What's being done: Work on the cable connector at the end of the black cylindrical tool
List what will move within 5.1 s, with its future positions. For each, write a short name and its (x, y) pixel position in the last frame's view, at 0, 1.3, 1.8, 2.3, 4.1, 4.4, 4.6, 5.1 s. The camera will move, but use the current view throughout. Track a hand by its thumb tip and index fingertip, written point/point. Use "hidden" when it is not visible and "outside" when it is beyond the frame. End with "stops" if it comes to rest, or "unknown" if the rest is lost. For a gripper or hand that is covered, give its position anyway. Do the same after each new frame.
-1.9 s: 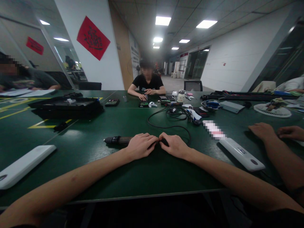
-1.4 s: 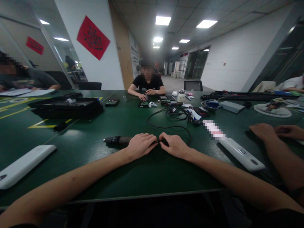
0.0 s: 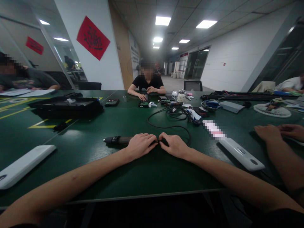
black cylindrical electric screwdriver: (127, 141) (125, 138) (88, 129) hidden (129, 140) (130, 140) (128, 138) (128, 138)
black cable with connector: (164, 141) (163, 141) (124, 124) hidden (164, 145) (164, 144) (166, 139) (167, 137)
left hand: (156, 144)/(155, 142) (151, 142)/(155, 139) (115, 124)/(117, 122) unknown
right hand: (161, 143)/(160, 140) (160, 142)/(160, 139) (160, 152)/(157, 151) (252, 166)/(231, 162) unknown

